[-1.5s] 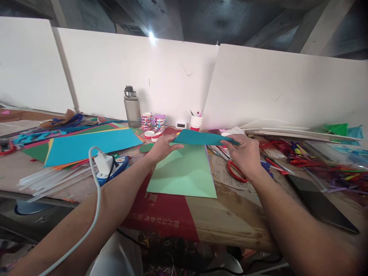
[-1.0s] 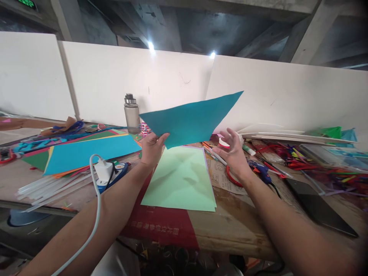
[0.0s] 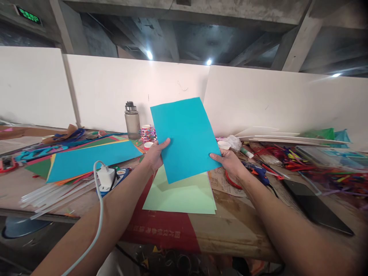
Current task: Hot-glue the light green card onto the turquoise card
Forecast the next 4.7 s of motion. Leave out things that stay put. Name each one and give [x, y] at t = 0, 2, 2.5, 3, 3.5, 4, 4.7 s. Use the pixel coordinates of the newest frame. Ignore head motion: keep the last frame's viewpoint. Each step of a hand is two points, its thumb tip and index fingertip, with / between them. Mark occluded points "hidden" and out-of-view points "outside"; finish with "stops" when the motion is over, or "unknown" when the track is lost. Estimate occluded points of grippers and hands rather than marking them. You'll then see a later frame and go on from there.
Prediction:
turquoise card: [185, 139] [165, 126] [175, 143] [176, 139] [165, 131] [165, 135] [185, 176]
light green card sheets: [181, 192] hidden hidden hidden [234, 134] [254, 124] [232, 133]
left hand: [170, 137]/[172, 134] [149, 128]/[151, 125] [163, 135]/[167, 135] [160, 133]/[165, 133] [152, 131]/[152, 130] [151, 133]/[153, 132] [179, 153]/[180, 152]

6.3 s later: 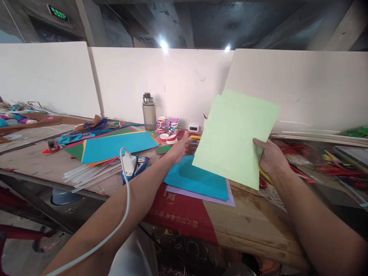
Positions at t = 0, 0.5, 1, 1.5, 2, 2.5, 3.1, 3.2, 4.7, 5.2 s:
light green card sheets: [237, 137] [217, 154] [212, 153] [210, 154] [210, 154] [208, 158] [207, 154] [207, 154] [196, 165] [198, 164]
left hand: [187, 130]/[199, 141] [202, 148]/[202, 147] [199, 144]/[198, 143] [198, 144]/[197, 144] [198, 145]/[196, 144] [196, 148]/[194, 146] [196, 143]/[193, 144] [196, 144]/[194, 144] unknown
right hand: [252, 141]/[253, 135] [234, 149]/[233, 142] [227, 153]/[226, 151] [225, 154]/[224, 152] [225, 154]/[223, 152] [223, 157]/[221, 155] [223, 156]/[222, 155] [224, 156]/[222, 154] [209, 198]/[201, 169] [207, 203]/[199, 169]

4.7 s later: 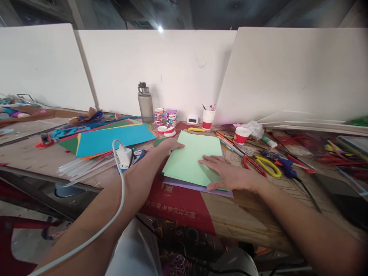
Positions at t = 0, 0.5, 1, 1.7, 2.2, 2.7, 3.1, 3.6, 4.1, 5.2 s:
light green card sheets: [194, 157] [196, 156] [196, 156] [202, 148] [202, 158] [200, 156] stops
right hand: [207, 190]/[200, 161] [205, 195]/[197, 162] [205, 168]/[204, 151] [223, 146]/[223, 146] [220, 154]/[223, 156] [221, 153]/[222, 153] stops

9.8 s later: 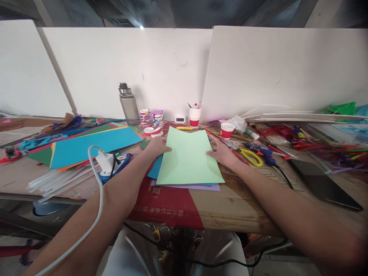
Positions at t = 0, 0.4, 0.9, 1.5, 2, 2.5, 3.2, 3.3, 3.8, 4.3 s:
left hand: [171, 151]/[170, 147] [171, 151]/[170, 147] [171, 151]/[168, 136] [175, 151]/[182, 150] [180, 152]/[181, 150] [181, 153]/[187, 151] [188, 158]/[187, 155] [189, 160]/[187, 155] [189, 160]/[193, 156] [190, 160]/[195, 157]
right hand: [207, 153]/[209, 144] [207, 153]/[209, 144] [207, 153]/[208, 143] [211, 141]/[208, 140] [210, 151]/[207, 147] [209, 156]/[207, 152] [209, 157]/[207, 154] [208, 158]/[207, 154] [209, 156]/[208, 152] [196, 189]/[187, 167]

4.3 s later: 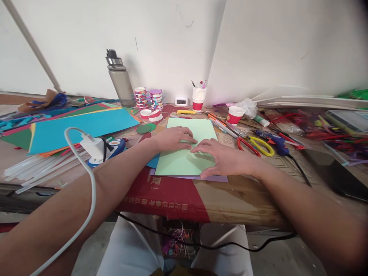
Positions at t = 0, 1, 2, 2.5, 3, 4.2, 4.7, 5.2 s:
light green card sheets: [189, 147] [187, 147] [186, 144] [188, 139] [185, 141] [188, 138] [191, 134] [190, 135]
left hand: [193, 147]/[197, 144] [192, 147]/[196, 144] [190, 128]/[193, 135] unknown
right hand: [201, 179]/[190, 155] [199, 166]/[203, 165] [205, 146]/[203, 146] [207, 139]/[208, 141] [201, 144]/[199, 138] unknown

